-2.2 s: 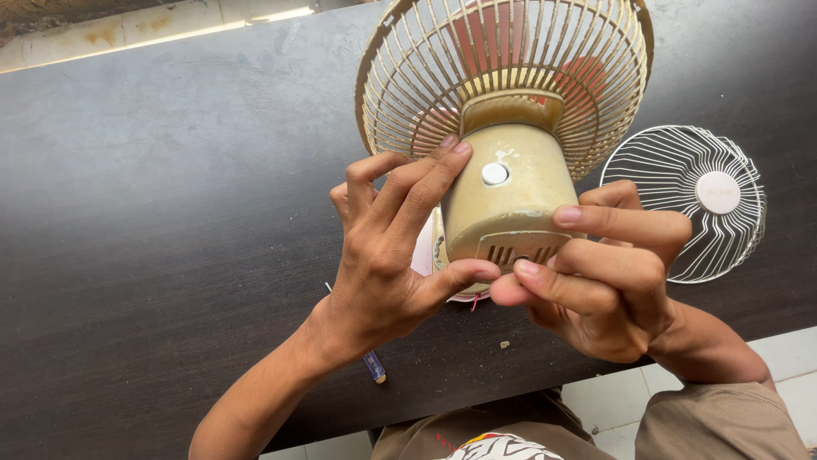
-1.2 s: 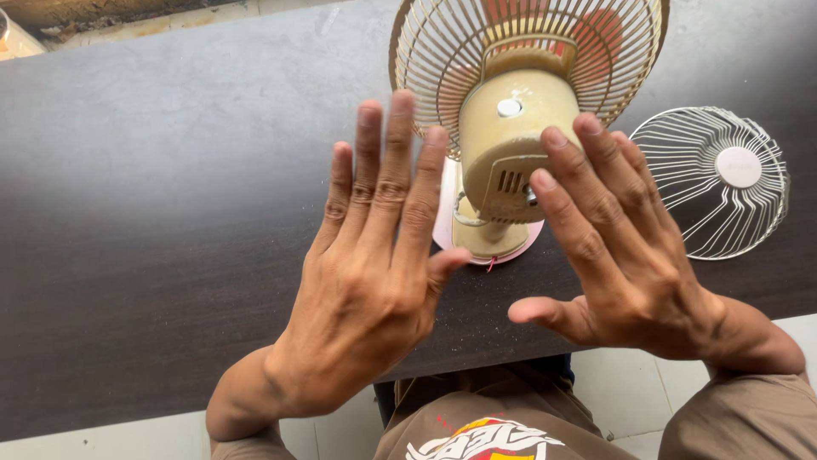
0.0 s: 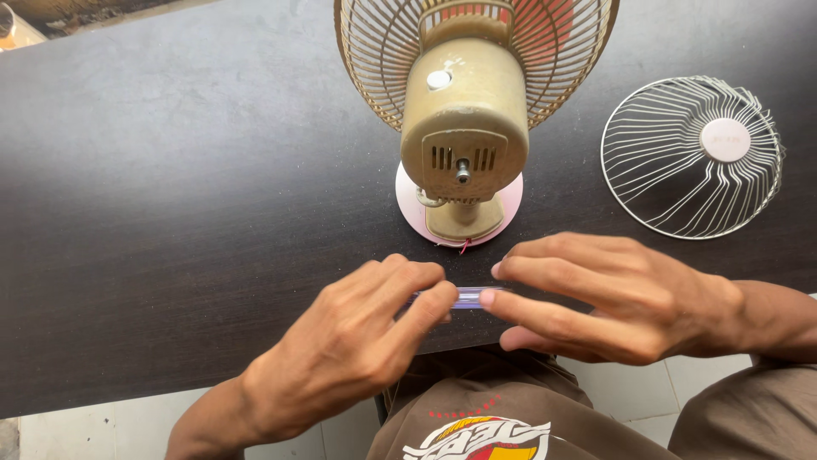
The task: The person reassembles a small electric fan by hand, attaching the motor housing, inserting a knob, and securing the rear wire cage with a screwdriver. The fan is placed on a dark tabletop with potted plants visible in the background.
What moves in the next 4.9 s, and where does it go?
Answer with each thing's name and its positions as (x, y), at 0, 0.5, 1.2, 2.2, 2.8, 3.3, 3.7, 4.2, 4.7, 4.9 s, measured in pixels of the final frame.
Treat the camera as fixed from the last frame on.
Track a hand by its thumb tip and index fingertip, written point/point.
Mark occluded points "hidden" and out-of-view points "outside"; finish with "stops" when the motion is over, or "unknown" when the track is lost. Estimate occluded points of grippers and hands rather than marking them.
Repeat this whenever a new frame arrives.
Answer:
small beige electric fan: (467, 96) (467, 96) (493, 33) (464, 53) (461, 58) (452, 53) (449, 48) (465, 50) stops
clear purple screwdriver: (467, 298) (543, 208) (699, 67) (618, 215) (532, 265) (430, 286) (423, 234) (418, 231) (474, 187) (474, 184)
left hand: (424, 319)/(445, 289) (468, 243)/(445, 190) (521, 168)/(494, 60) (533, 182)/(461, 81) (489, 203)/(473, 188) (466, 194)/(460, 173) (459, 191)/(451, 165) (438, 210)/(445, 186) (460, 219)/(463, 203) (463, 214)/(469, 200)
right hand: (509, 334)/(496, 291) (601, 221)/(624, 186) (718, 83)/(769, 20) (671, 237)/(762, 205) (540, 317)/(549, 312) (406, 310)/(412, 283) (417, 297)/(396, 284) (411, 269)/(383, 266) (434, 266)/(419, 278) (430, 284)/(410, 284)

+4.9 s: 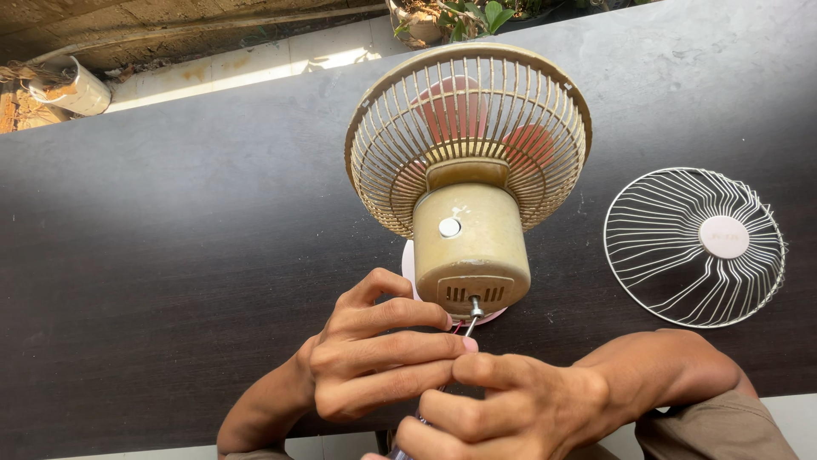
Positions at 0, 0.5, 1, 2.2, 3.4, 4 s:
clear purple screwdriver: (466, 333) (460, 430) (458, 331) (600, 362) (624, 303) (613, 320)
white wire fan grille: (694, 248) (694, 248) (694, 248) (694, 248) (682, 234) (684, 227)
left hand: (452, 377)/(459, 358) (453, 378)/(452, 361) (460, 357)/(462, 346) (576, 379)/(594, 360) (591, 332)/(603, 307) (632, 272)/(624, 241)
right hand: (421, 436)/(401, 441) outside/(409, 456) outside/(471, 443) (604, 369)/(597, 343) (681, 257)/(689, 206) (700, 230)/(726, 185)

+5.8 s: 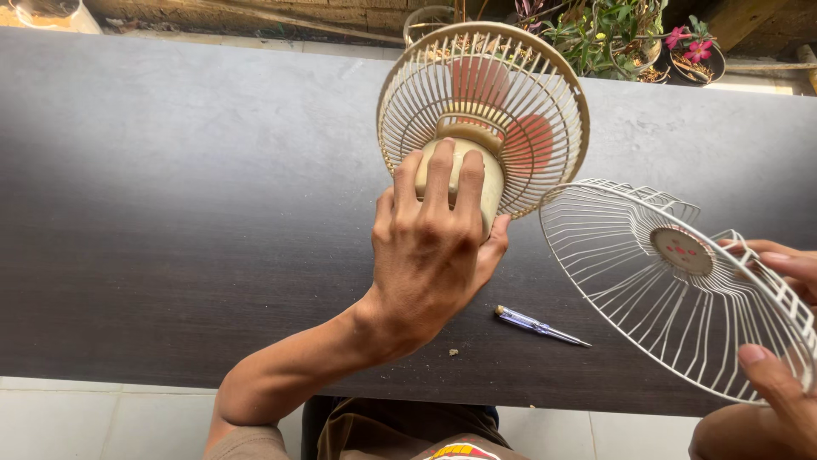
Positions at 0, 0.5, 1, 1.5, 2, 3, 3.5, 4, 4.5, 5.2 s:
small beige electric fan: (477, 143) (482, 161) (435, 208) (442, 214) (489, 213) (496, 211) (483, 195) (501, 215) (506, 218) (498, 212)
white wire fan grille: (677, 284) (752, 237) (687, 204) (620, 209) (623, 233) (613, 223) (598, 212) (599, 243) (591, 247) (579, 244)
left hand: (500, 224)/(470, 158) (462, 236)/(448, 162) (364, 243)/(377, 162) (373, 265)/(380, 185) (575, 371)/(566, 240) (558, 344)/(550, 225) (507, 272)/(493, 201) (537, 335)/(505, 228) (544, 354)/(523, 234) (545, 337)/(528, 233)
right hand: (743, 335)/(767, 257) (761, 313)/(781, 232) (730, 308)/(751, 213) (627, 274)/(692, 160) (544, 295)/(620, 180) (551, 334)/(576, 206) (544, 288)/(579, 222) (547, 326)/(582, 273) (535, 331)/(568, 283) (541, 292)/(555, 277)

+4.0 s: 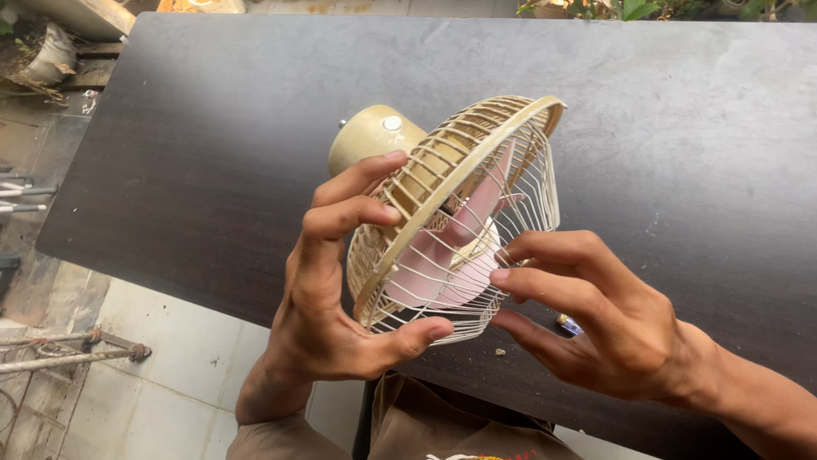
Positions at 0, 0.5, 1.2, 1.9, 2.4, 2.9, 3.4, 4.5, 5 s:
small beige electric fan: (428, 198) (426, 203) (419, 195) (425, 194) (423, 200) (431, 204) (428, 205) (406, 210) (412, 210)
white wire fan grille: (483, 240) (480, 242) (478, 240) (488, 238) (485, 244) (487, 250) (484, 247) (430, 271) (434, 272)
left hand: (450, 332)/(386, 218) (461, 352)/(388, 227) (472, 335)/(390, 227) (467, 339)/(396, 229) (460, 357)/(391, 232) (470, 352)/(397, 230) (476, 347)/(397, 238) (421, 338)/(305, 249) (417, 347)/(306, 244)
right hand: (492, 322)/(506, 270) (484, 325)/(496, 280) (510, 283)/(492, 270) (518, 309)/(489, 290) (504, 321)/(497, 293) (533, 303)/(505, 293) (532, 292)/(502, 289) (483, 321)/(518, 143) (493, 319)/(520, 162)

